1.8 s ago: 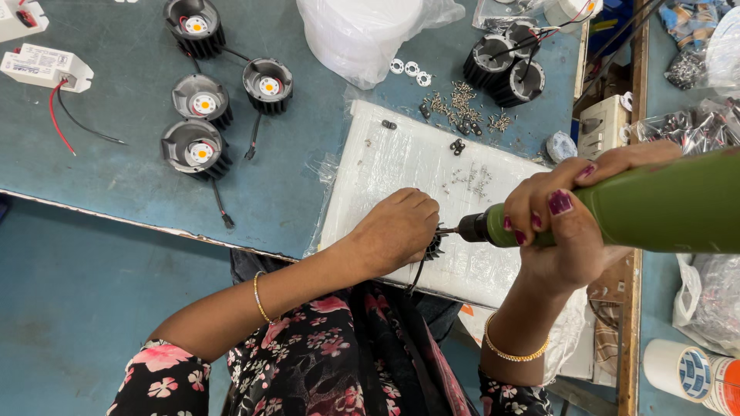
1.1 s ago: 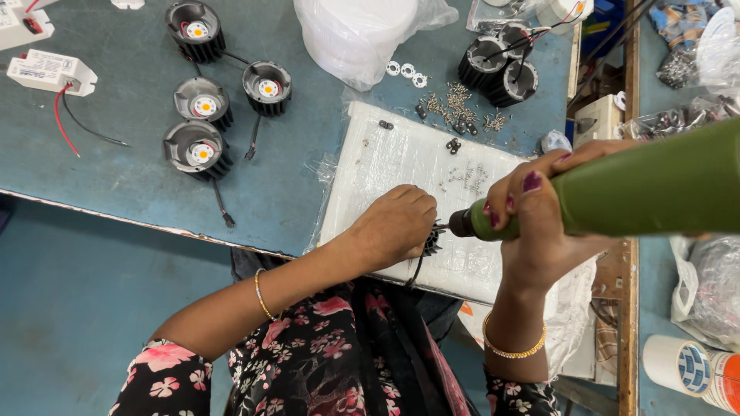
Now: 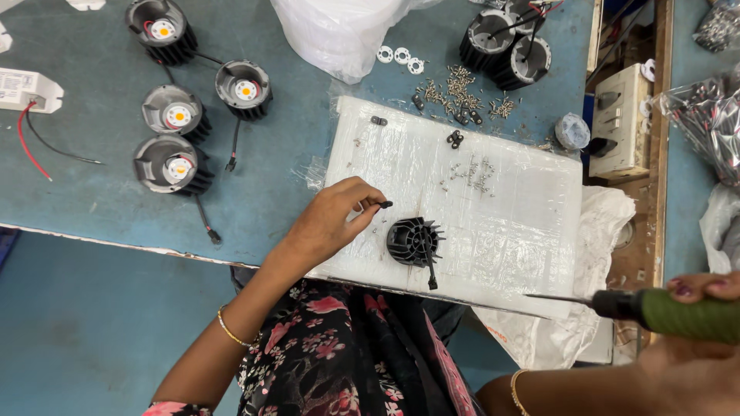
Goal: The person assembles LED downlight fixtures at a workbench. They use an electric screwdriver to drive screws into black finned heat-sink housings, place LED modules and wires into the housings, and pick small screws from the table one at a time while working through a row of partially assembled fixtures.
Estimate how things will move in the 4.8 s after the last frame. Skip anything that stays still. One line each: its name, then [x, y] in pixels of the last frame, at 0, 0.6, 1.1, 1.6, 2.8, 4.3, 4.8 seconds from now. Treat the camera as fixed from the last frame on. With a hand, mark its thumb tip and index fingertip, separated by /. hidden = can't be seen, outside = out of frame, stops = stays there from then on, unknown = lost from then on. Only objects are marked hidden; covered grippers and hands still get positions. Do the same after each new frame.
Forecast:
green electric screwdriver: [676, 313] outside outside outside outside hidden [631, 267]
small black cable clamp: [386, 205] [368, 164] [303, 133] stops
left hand: [378, 211]/[380, 202] [355, 174]/[362, 161] [375, 140]/[375, 110] [432, 209]/[438, 197] [398, 263]/[420, 246] [416, 249]/[420, 238] [425, 253]/[429, 240]
right hand: [716, 311]/[713, 304] [500, 214]/[502, 201] [477, 201]/[476, 188] [459, 235]/[471, 205] [439, 251]/[436, 243] unknown

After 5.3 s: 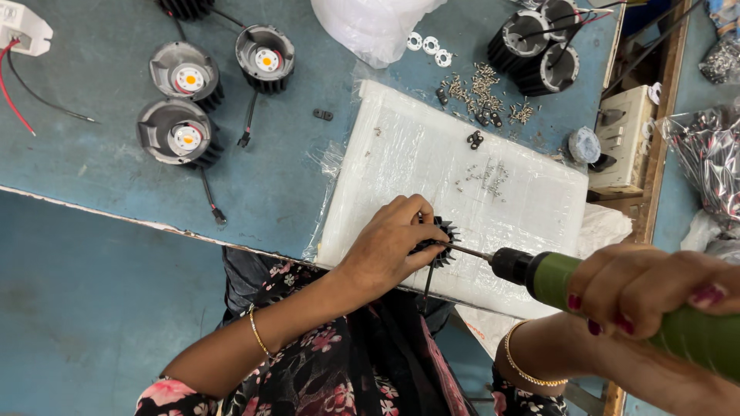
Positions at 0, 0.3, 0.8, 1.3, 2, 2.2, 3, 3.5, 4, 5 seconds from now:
green electric screwdriver: [619, 300] [617, 291] [624, 290] [640, 295] [639, 288] [634, 282] [623, 276] [636, 262] [649, 208] [727, 254]
left hand: [441, 253]/[442, 243] [443, 254]/[443, 245] [442, 252]/[446, 243] [443, 250]/[443, 241] [439, 249]/[444, 240] [438, 249]/[445, 241] [440, 249]/[446, 241] [444, 248]/[455, 228] [409, 172]/[408, 167] [452, 75]/[457, 77]
right hand: outside/[688, 284] outside/[707, 282] [722, 330]/[697, 331] [736, 347]/[729, 347] outside/[709, 320] outside/[705, 305] [736, 309]/[698, 279] outside/[720, 291] outside/[717, 239] outside/[708, 228]

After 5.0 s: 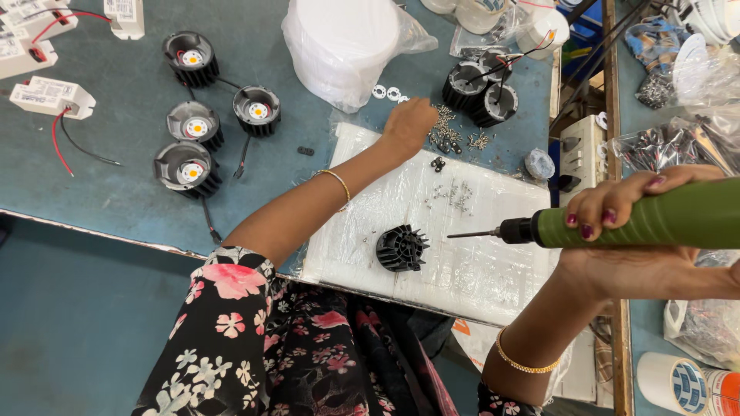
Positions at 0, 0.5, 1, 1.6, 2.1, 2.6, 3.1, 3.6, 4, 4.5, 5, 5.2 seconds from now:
green electric screwdriver: [630, 220] [629, 232] [618, 247] [609, 246] [611, 235] [598, 265] [590, 262] [580, 257] [575, 241] [593, 229] stops
left hand: [423, 120]/[428, 122] [419, 129]/[424, 124] [413, 241]/[404, 234] [421, 247]/[412, 238] [400, 246]/[419, 230] [400, 258]/[412, 247] [405, 258]/[412, 251] stops
right hand: outside/[640, 214] outside/[651, 224] outside/[685, 234] outside/[669, 220] outside/[665, 222] outside/[655, 247] [738, 347]/[619, 243] [732, 362]/[589, 250] [689, 329]/[564, 229] [729, 298]/[592, 222] [718, 307]/[587, 224] [738, 304]/[604, 222]

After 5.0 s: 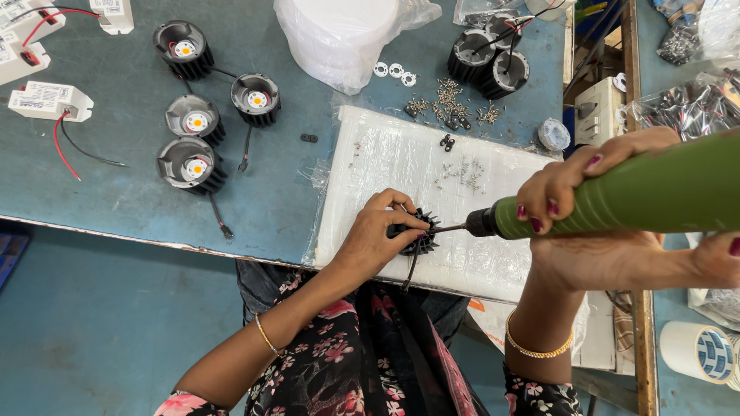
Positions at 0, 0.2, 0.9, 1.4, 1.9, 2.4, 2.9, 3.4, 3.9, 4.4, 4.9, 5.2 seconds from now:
green electric screwdriver: [613, 199] [613, 202] [608, 207] [613, 216] [606, 206] [615, 207] [604, 208] [599, 213] [602, 196] [646, 236] [629, 245] [620, 243]
left hand: [421, 237]/[427, 228] [421, 238]/[427, 228] [422, 239]/[426, 228] [424, 239]/[427, 229] [425, 239]/[425, 230] [422, 239]/[426, 229] [417, 239]/[426, 229] [418, 237]/[426, 227] [418, 238]/[426, 229] [362, 130]/[361, 126] [347, 155]/[347, 152] [350, 158]/[348, 151]
right hand: outside/[609, 195] outside/[628, 192] outside/[631, 190] outside/[627, 206] outside/[614, 198] outside/[628, 197] outside/[608, 204] [704, 303]/[573, 200] [725, 267]/[598, 185] outside/[681, 217] outside/[655, 235] outside/[638, 231]

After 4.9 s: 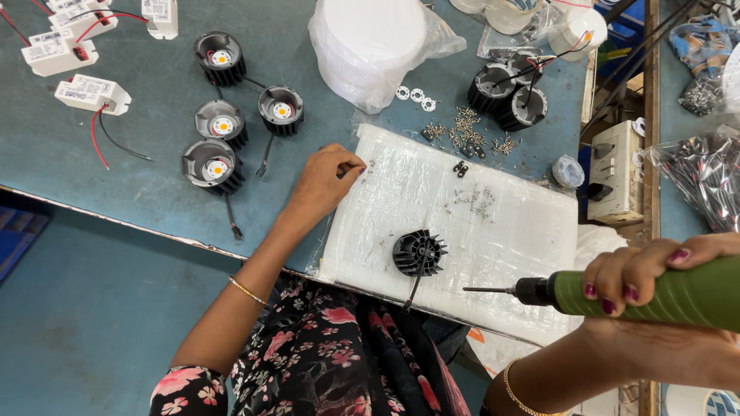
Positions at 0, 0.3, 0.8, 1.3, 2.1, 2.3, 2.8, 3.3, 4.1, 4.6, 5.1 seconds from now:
green electric screwdriver: [636, 291] [627, 288] [632, 287] [638, 270] [624, 255] [617, 253] [605, 246] [598, 230] [602, 212] [604, 209] [621, 224]
left hand: [361, 171]/[362, 168] [364, 174]/[363, 167] [380, 174]/[375, 170] [436, 259]/[427, 250] [439, 259]/[430, 251] [435, 253]/[429, 250] [417, 254]/[431, 242] [421, 284]/[434, 213] [422, 281]/[431, 217] stops
right hand: outside/[664, 284] outside/[646, 278] outside/[651, 279] outside/[714, 265] outside/[688, 239] outside/[649, 232] [738, 333]/[617, 236] [694, 319]/[577, 213] [701, 306]/[567, 204] [696, 298]/[562, 207] outside/[616, 221]

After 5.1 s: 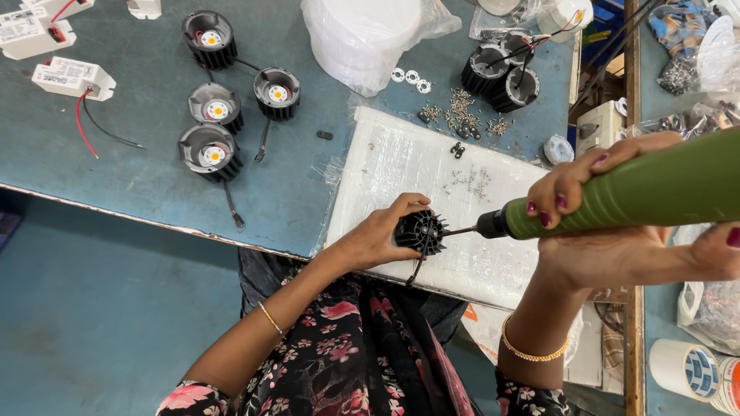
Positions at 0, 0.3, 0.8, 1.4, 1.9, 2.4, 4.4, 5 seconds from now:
green electric screwdriver: [619, 193] [610, 192] [623, 191] [620, 190] [618, 184] [643, 207] [729, 175] [729, 175]
black finned housing with black cable: [419, 231] [419, 232] [418, 231] [418, 229] [417, 229] [393, 198] [155, 52] [155, 52]
black finned housing with grey rim: [515, 90] [515, 90] [515, 90] [515, 90] [515, 90] [515, 90] [418, 235] [454, 224]
left hand: [421, 260]/[425, 202] [421, 261]/[424, 201] [421, 259]/[422, 202] [422, 258]/[420, 199] [422, 258]/[419, 198] [377, 194]/[374, 160] unknown
right hand: outside/[613, 191] outside/[605, 195] [731, 270]/[599, 193] [728, 276]/[601, 184] [723, 246]/[591, 178] outside/[684, 195] [383, 255]/[431, 213] [423, 248]/[457, 215]

